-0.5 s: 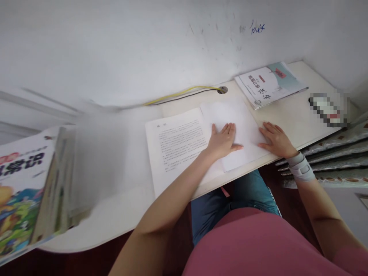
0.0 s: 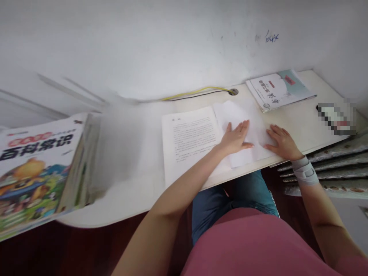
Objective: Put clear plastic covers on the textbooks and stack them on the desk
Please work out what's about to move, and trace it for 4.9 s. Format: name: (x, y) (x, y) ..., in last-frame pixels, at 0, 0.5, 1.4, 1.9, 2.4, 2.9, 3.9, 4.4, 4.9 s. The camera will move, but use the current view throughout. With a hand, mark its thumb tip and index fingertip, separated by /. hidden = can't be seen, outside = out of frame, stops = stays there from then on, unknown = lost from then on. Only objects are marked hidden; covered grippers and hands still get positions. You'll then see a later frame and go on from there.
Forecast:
pink history textbook: (219, 140) (204, 145) (213, 130) (241, 131) (242, 135) (243, 135) (238, 136) (237, 137) (232, 134)
clear plastic book cover: (236, 134) (221, 145) (207, 156) (212, 137) (211, 140) (212, 141) (211, 141) (205, 142) (200, 144)
left hand: (254, 145)/(251, 122) (173, 149)/(160, 139) (204, 121)/(216, 127) (221, 153)/(215, 142) (223, 157)/(217, 145) (224, 158)/(218, 145) (254, 135)/(248, 141) (221, 146)/(219, 139) (220, 154)/(218, 142)
right hand: (265, 145)/(267, 131) (225, 163)/(222, 154) (235, 121)/(219, 112) (261, 130)/(259, 125) (266, 127)/(262, 125) (268, 125)/(264, 124) (262, 133)/(257, 123) (252, 141)/(248, 126) (237, 150)/(231, 130)

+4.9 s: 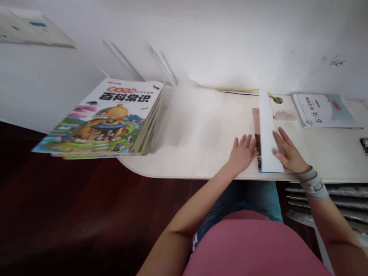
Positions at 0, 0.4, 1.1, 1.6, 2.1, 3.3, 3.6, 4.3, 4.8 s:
pink history textbook: (273, 138) (269, 139) (266, 140) (267, 142) (265, 143) (262, 145) (261, 143) (265, 144) (261, 143)
clear plastic book cover: (241, 136) (228, 138) (227, 136) (228, 137) (227, 136) (232, 138) (232, 138) (238, 139) (237, 139)
left hand: (254, 152)/(254, 140) (228, 150)/(226, 140) (226, 148)/(225, 139) (228, 154)/(222, 140) (228, 155)/(228, 144) (230, 157)/(229, 148) (228, 155)/(228, 149) (251, 162)/(246, 139) (240, 164)/(239, 142)
right hand: (274, 154)/(274, 133) (251, 153)/(245, 143) (232, 163)/(231, 149) (230, 165)/(232, 149) (229, 172)/(229, 155) (232, 143)/(230, 131) (232, 135)/(229, 126) (263, 130)/(262, 119) (257, 139)/(256, 123)

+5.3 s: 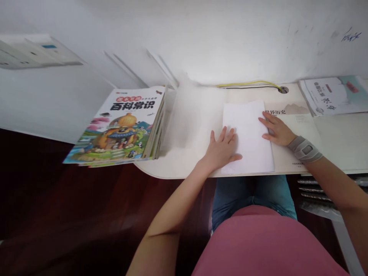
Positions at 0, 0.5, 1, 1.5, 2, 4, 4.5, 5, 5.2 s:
pink history textbook: (267, 136) (268, 137) (266, 136) (265, 137) (265, 136) (307, 144) (299, 133) (286, 135) (280, 137)
clear plastic book cover: (241, 134) (238, 136) (236, 136) (235, 138) (235, 138) (296, 120) (299, 131) (287, 133) (281, 135)
left hand: (244, 155)/(239, 135) (257, 153)/(247, 133) (252, 154)/(243, 135) (268, 154)/(255, 132) (262, 151)/(248, 132) (328, 87)/(316, 110) (273, 130)/(269, 113) (267, 99)/(263, 104) (257, 103)/(255, 105)
right hand: (262, 137)/(258, 118) (261, 140)/(257, 119) (260, 142)/(256, 121) (261, 141)/(257, 119) (260, 140)/(258, 118) (284, 166)/(287, 144) (329, 151)/(357, 138) (330, 120)/(328, 128) (315, 121)/(314, 125)

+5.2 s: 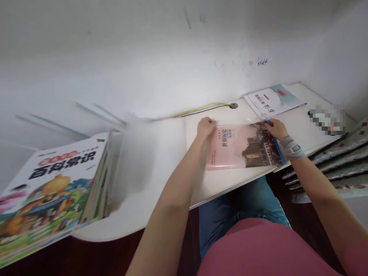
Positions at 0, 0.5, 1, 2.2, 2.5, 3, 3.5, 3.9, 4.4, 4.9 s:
pink history textbook: (244, 146) (233, 151) (232, 148) (231, 150) (231, 150) (230, 150) (230, 152) stops
clear plastic book cover: (244, 143) (233, 150) (232, 147) (231, 150) (231, 150) (230, 150) (230, 149) (227, 151) stops
left hand: (214, 122)/(214, 124) (195, 134)/(194, 133) (230, 147)/(219, 137) (222, 140)/(217, 132) (209, 140)/(201, 134) (192, 140)/(183, 133) (197, 138)/(194, 136) (192, 139)/(189, 135) (189, 137)/(188, 136) (185, 136)/(180, 137)
right hand: (265, 124)/(267, 127) (246, 119)/(246, 119) (247, 119)/(247, 119) (221, 136)/(222, 131) (236, 132)/(237, 123) (238, 130)/(238, 123) (238, 128)/(236, 125) (241, 125)/(239, 125) (220, 129)/(220, 129) (221, 126)/(222, 129)

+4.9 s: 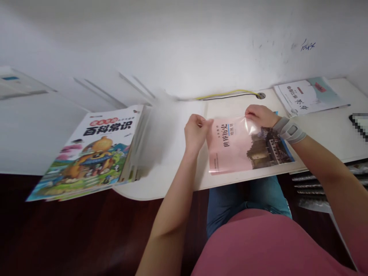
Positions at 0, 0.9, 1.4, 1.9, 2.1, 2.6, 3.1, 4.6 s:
pink history textbook: (248, 144) (252, 144) (250, 145) (251, 145) (251, 145) (250, 144) (249, 145) (311, 95)
clear plastic book cover: (247, 142) (251, 141) (250, 145) (251, 145) (251, 145) (250, 144) (249, 145) (311, 95)
left hand: (210, 121)/(205, 121) (225, 120)/(223, 122) (219, 126)/(218, 125) (245, 128)/(242, 120) (231, 128)/(226, 120) (226, 117)/(222, 121) (209, 157)/(207, 151) unknown
right hand: (246, 116)/(246, 119) (256, 114)/(258, 116) (267, 116)/(274, 118) (252, 133)/(251, 121) (266, 127)/(267, 115) (265, 127)/(267, 116) (264, 127)/(267, 116) (297, 113)/(293, 106)

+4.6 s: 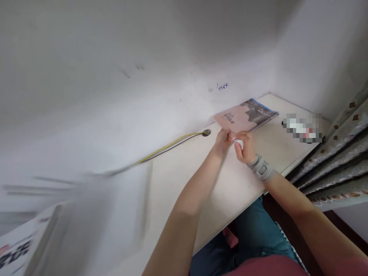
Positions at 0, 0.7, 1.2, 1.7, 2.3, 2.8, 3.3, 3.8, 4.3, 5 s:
clear plastic book cover: hidden hidden (107, 226) (104, 232) (103, 233) (103, 228) (100, 228) (123, 191) (197, 184) (185, 203)
right hand: (232, 145)/(229, 138) (227, 145)/(223, 139) (227, 155)/(228, 157) (229, 154)/(230, 154) (229, 154)/(230, 154) (229, 154)/(230, 154) (229, 152)/(230, 153) (179, 222)/(179, 192) (253, 186)/(242, 180) (254, 195)/(244, 180)

